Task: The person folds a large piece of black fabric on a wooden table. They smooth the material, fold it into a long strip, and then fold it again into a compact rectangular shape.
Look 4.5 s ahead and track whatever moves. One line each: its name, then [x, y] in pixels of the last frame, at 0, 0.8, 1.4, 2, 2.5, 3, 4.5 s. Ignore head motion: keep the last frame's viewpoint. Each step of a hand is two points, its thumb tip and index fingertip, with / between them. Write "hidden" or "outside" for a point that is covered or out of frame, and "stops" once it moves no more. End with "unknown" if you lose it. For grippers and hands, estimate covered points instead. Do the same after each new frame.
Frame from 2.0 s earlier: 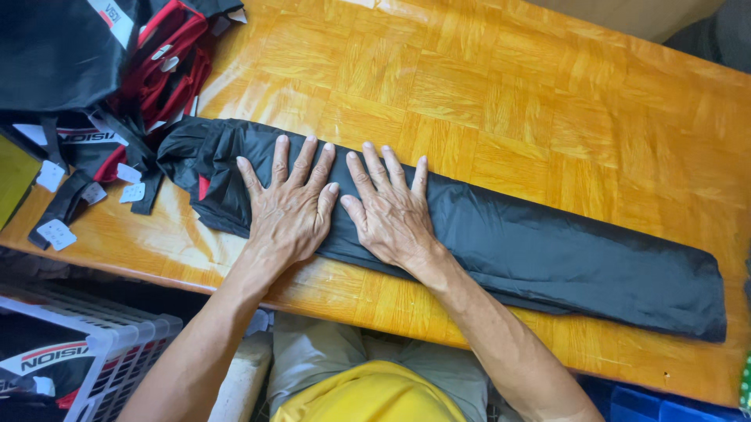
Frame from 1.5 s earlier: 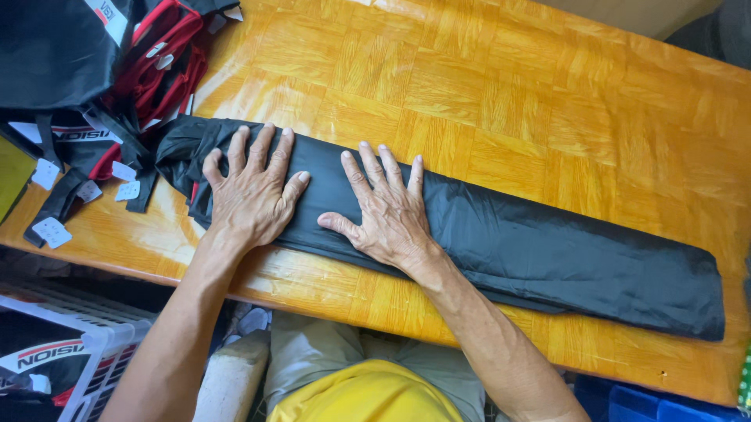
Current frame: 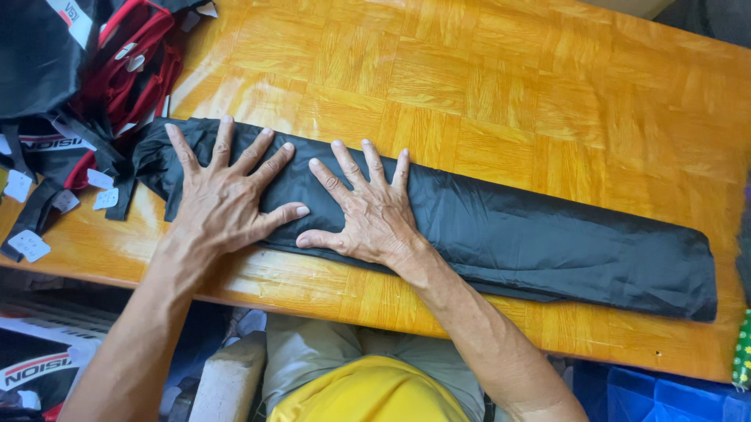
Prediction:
left hand: [308, 212]/[292, 143] [361, 224]/[336, 148] [413, 242]/[408, 174] [500, 266]/[494, 200] [501, 275]/[496, 201] [607, 303]/[612, 236] [603, 300]/[619, 246]
right hand: [299, 243]/[311, 162] [369, 258]/[408, 168] [446, 260]/[494, 184] [472, 267]/[509, 191] [586, 253]/[637, 213] [606, 244]/[641, 214] unknown

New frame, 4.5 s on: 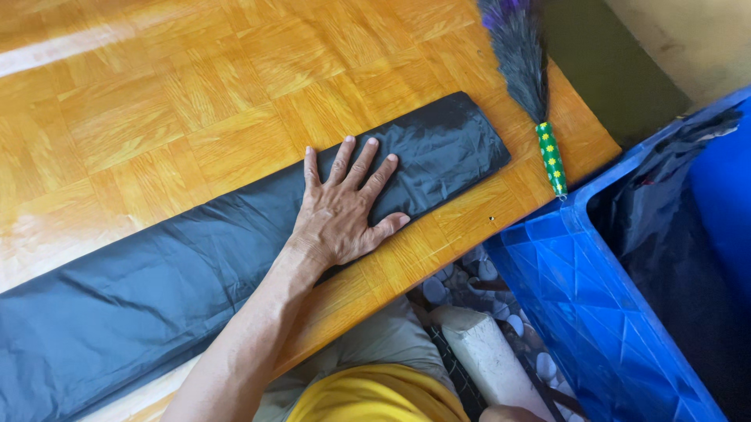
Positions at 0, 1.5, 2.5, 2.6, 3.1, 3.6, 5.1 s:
black fabric: [182, 281] [162, 288] [146, 297] [146, 296] [143, 300] [148, 298] [135, 304]
left hand: [407, 219]/[395, 158] [402, 223]/[385, 154] [336, 168]/[331, 134] [332, 169]/[331, 138] [291, 148]/[290, 122] [317, 205]/[316, 177] [301, 226]/[287, 181]

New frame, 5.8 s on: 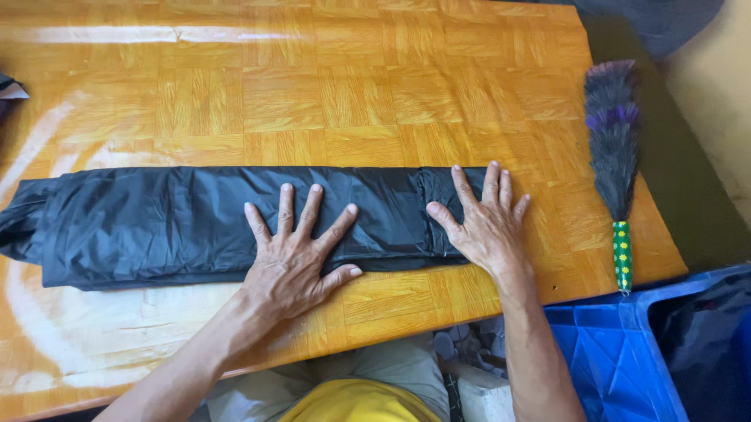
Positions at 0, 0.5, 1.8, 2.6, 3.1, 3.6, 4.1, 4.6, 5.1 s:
black fabric: [241, 223] [265, 235] [274, 234] [257, 235] [236, 237] [193, 241] stops
left hand: [358, 273]/[350, 210] [358, 260]/[344, 231] [406, 226]/[418, 205] [402, 231]/[413, 204] [376, 195]/[397, 184] [365, 165]/[369, 146] [319, 132]/[316, 107] [328, 218]/[324, 173] [326, 221]/[321, 176]
right hand: [430, 209]/[454, 168] [413, 211]/[427, 169] [424, 210]/[445, 176] [484, 219]/[493, 205] [420, 237]/[451, 222] [388, 263]/[356, 218] [383, 261]/[342, 219] [376, 274]/[349, 220] [346, 220]/[369, 175]

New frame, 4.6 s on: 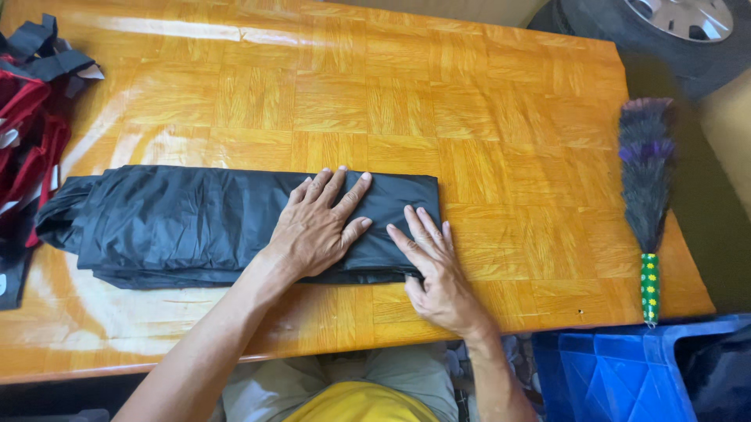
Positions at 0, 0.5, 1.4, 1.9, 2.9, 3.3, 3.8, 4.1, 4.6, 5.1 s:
black fabric: [241, 226] [240, 225] [274, 231] [278, 231] [275, 233] [281, 232] [284, 233] [285, 227] [285, 222] [334, 221]
left hand: [370, 219]/[368, 177] [366, 222]/[364, 180] [399, 229]/[400, 185] [400, 230]/[411, 193] [394, 227]/[389, 182] [319, 257]/[311, 258] [254, 318]/[259, 296] [250, 271]/[260, 266] [265, 225]/[230, 224] [280, 250]/[289, 225]
right hand: [408, 278]/[389, 223] [384, 224]/[409, 183] [413, 225]/[433, 185] [459, 211]/[462, 184] [394, 200]/[393, 170] stops

